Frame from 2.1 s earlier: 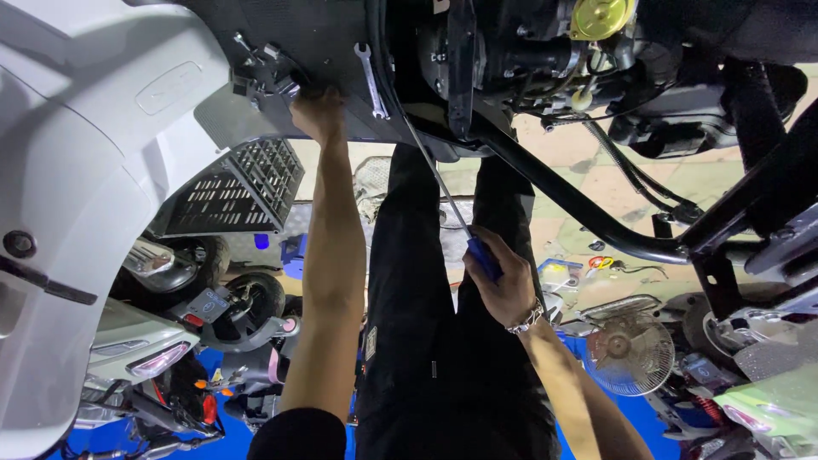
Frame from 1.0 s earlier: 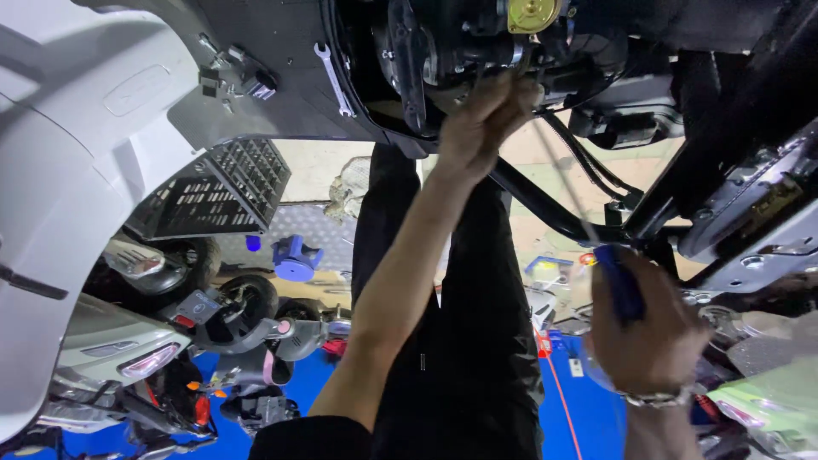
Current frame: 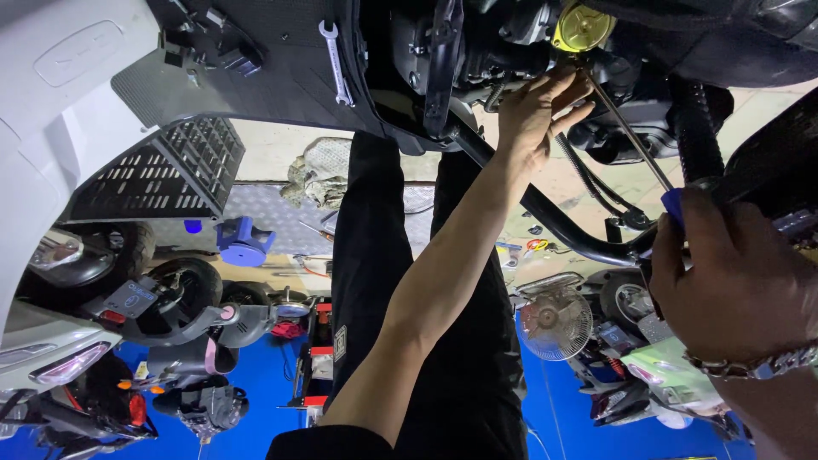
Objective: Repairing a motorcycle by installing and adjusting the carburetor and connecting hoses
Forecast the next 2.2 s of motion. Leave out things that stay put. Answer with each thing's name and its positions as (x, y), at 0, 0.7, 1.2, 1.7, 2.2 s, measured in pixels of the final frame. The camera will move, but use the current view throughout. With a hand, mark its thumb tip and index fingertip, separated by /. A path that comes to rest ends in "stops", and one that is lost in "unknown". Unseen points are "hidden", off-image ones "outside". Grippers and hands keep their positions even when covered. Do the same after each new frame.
long screwdriver with blue handle: (652, 166) (657, 129) (681, 125) (674, 132) (674, 146)
left hand: (567, 75)/(572, 70) (568, 80)/(573, 73) (629, 88)/(649, 79) (615, 100)/(637, 83) (617, 98)/(630, 95)
right hand: (668, 212)/(682, 197) (692, 167)/(685, 150) (700, 169)/(717, 135) (716, 221)/(711, 189) (705, 237)/(712, 188)

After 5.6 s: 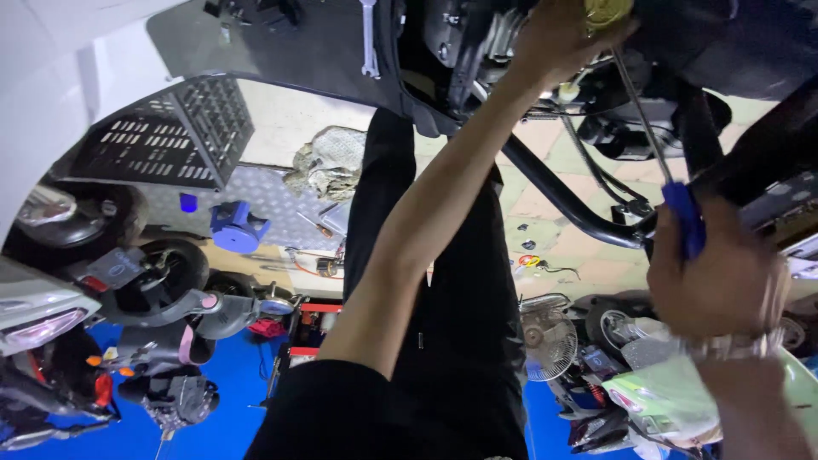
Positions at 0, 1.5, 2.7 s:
long screwdriver with blue handle: (661, 164) (571, 232) (587, 228)
left hand: (606, 43)/outside (563, 90)/(563, 92) (611, 111)/(612, 114)
right hand: (664, 216)/(686, 193) (582, 288)/(589, 266) (598, 276)/(590, 260)

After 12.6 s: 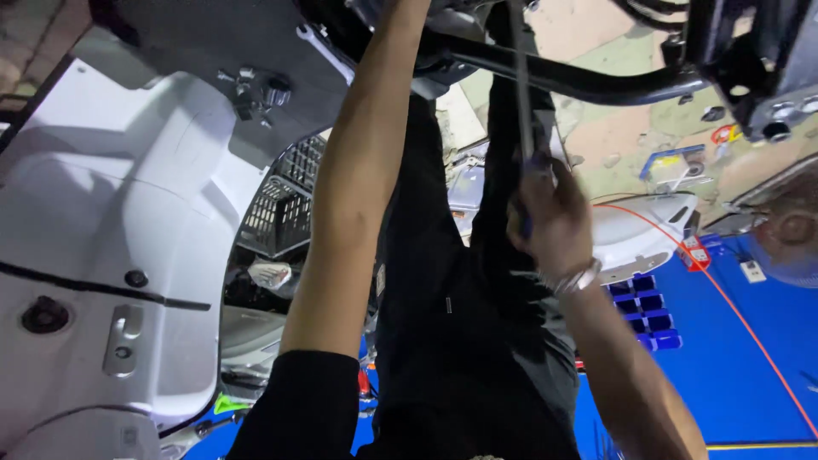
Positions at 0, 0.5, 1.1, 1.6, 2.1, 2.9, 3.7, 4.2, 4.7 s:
long screwdriver with blue handle: (525, 121) (315, 106) (288, 101) stops
right hand: (519, 170)/(521, 168) (378, 136)/(375, 118) outside outside outside outside outside outside outside

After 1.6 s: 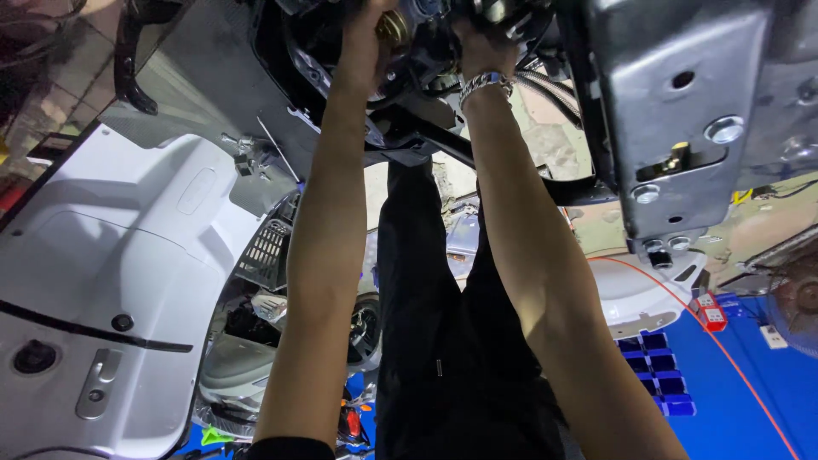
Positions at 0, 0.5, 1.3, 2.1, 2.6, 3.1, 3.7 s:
carburetor with gold cap: (406, 24) (411, 31) (427, 14) (443, 3) outside (463, 6) (469, 22)
left hand: outside (402, 8)/outside outside/(436, 12) (484, 14)/outside (483, 37)/outside (495, 39)/outside (500, 21)/outside
right hand: (454, 21)/(470, 12) (441, 30)/(443, 21) outside outside outside outside outside/(504, 5)

